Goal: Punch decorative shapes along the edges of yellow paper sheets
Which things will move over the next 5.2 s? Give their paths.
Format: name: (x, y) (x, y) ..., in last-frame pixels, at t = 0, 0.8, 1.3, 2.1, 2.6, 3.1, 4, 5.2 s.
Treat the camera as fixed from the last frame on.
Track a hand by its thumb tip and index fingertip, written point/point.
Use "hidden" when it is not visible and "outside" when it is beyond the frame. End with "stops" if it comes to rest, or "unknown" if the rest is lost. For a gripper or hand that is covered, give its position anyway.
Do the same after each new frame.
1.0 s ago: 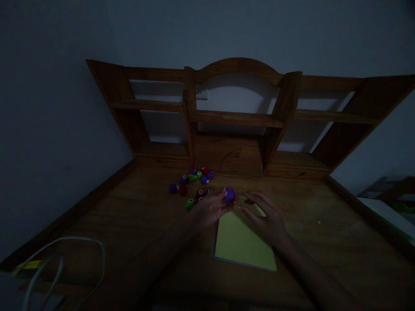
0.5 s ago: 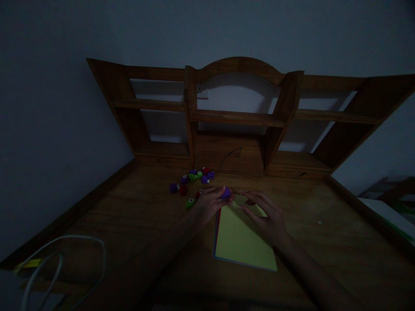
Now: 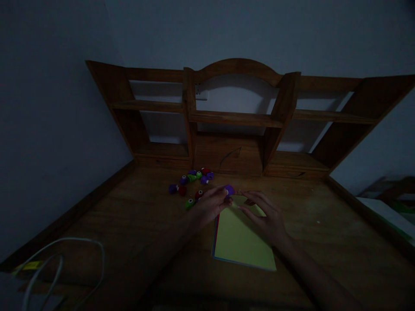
purple craft punch: (229, 191) (239, 203) (239, 204) (237, 204) (238, 203) (238, 202) (237, 208) (241, 206)
left hand: (227, 190)/(230, 188) (239, 207)/(242, 196) (243, 213)/(240, 187) (234, 210)/(240, 190) (239, 210)/(243, 189) (237, 199)/(237, 192) (234, 202)/(239, 209) (238, 210)/(234, 202)
right hand: (244, 210)/(243, 193) (244, 210)/(244, 198) (244, 212)/(244, 204) (247, 219)/(242, 208) (250, 215)/(247, 208) (244, 213)/(242, 198) (239, 218)/(238, 197) (243, 213)/(242, 199)

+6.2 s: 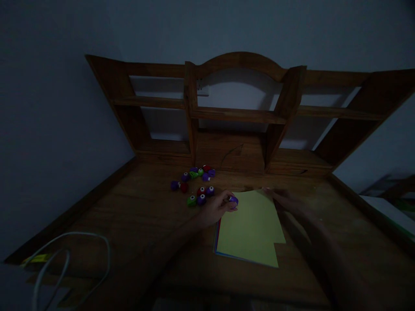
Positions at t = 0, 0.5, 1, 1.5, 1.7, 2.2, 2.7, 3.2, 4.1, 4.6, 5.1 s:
purple craft punch: (233, 201) (223, 185) (223, 186) (225, 188) (225, 190) (225, 188) (222, 191) (216, 186) (230, 201) (230, 200) (232, 196)
yellow paper sheet with punched edge: (254, 216) (259, 193) (257, 197) (256, 198) (256, 199) (253, 204) (250, 203) (257, 192) (258, 189) stops
left hand: (237, 204)/(237, 203) (227, 191)/(228, 177) (227, 189)/(226, 181) (229, 194)/(226, 183) (230, 196)/(228, 185) (231, 199)/(227, 185) (232, 199)/(222, 187) (227, 185)/(221, 186) (238, 208)/(237, 194) (238, 207)/(236, 196) (237, 203)/(237, 192)
right hand: (265, 190)/(263, 199) (271, 187)/(270, 193) (267, 190)/(286, 205) (264, 190)/(278, 203) (263, 191)/(265, 197) (262, 193)/(259, 194) (262, 193)/(259, 193) (267, 187)/(267, 187) (267, 187)/(269, 186) stops

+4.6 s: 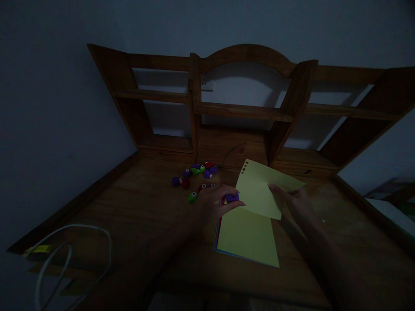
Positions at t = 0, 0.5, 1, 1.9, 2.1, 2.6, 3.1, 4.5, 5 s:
purple craft punch: (232, 198) (235, 194) (236, 192) (237, 195) (238, 194) (239, 195) (244, 201) (248, 200) (253, 190)
yellow paper sheet with punched edge: (263, 188) (265, 187) (264, 187) (264, 187) (265, 186) (253, 224) stops
left hand: (240, 205)/(239, 194) (240, 201)/(239, 190) (239, 201)/(240, 195) (240, 203)/(243, 196) (238, 203)/(242, 197) (243, 203)/(242, 195) (246, 209)/(248, 200) (244, 206)/(250, 202) (242, 203)/(241, 189)
right hand: (272, 185)/(273, 184) (274, 184)/(275, 185) (272, 184)/(275, 184) (274, 183)/(276, 183) (275, 183)/(277, 182) (260, 195)/(267, 174) (247, 211)/(248, 190) (251, 208)/(250, 194) (254, 195)/(252, 190)

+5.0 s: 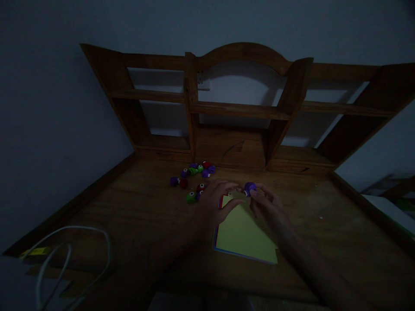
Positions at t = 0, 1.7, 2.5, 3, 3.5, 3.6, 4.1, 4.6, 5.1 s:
purple craft punch: (250, 188) (180, 200) stops
purple craft punch: (206, 174) (206, 174) (206, 169) (207, 170) (210, 171) (210, 172) (214, 176) (217, 178) (218, 179)
yellow paper sheet with punched edge: (247, 223) (247, 223) (252, 199) (243, 190) (244, 188) (245, 187) (242, 188) (246, 191) (247, 191)
left hand: (239, 202)/(238, 188) (187, 202)/(185, 193) (210, 168)/(205, 171) unknown
right hand: (251, 193)/(248, 189) (270, 190)/(280, 207) (263, 189)/(261, 193) (262, 189)/(262, 185) (261, 187)/(262, 186) (261, 187)/(262, 189) (263, 183)/(261, 185) stops

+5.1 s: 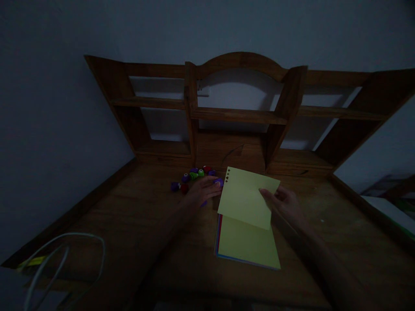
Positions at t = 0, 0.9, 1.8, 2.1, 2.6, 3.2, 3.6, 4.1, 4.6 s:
purple craft punch: (219, 184) (222, 189) (222, 190) (222, 190) (221, 190) (221, 189) (224, 191) (217, 185) (199, 187)
left hand: (219, 185)/(219, 180) (224, 192)/(226, 185) (226, 194)/(227, 188) (227, 195)/(227, 188) (227, 195)/(226, 189) (228, 193)/(226, 189) (227, 196)/(227, 188) (220, 189)/(221, 183) (202, 191)/(205, 185)

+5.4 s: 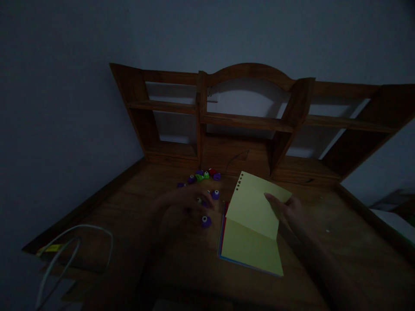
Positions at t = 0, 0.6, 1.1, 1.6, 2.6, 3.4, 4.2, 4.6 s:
purple craft punch: (182, 186) (182, 186) (173, 179) (199, 170) (225, 190) (229, 197) stops
yellow paper sheet with punched edge: (257, 204) (263, 196) (263, 195) (264, 194) (257, 203) (257, 205) stops

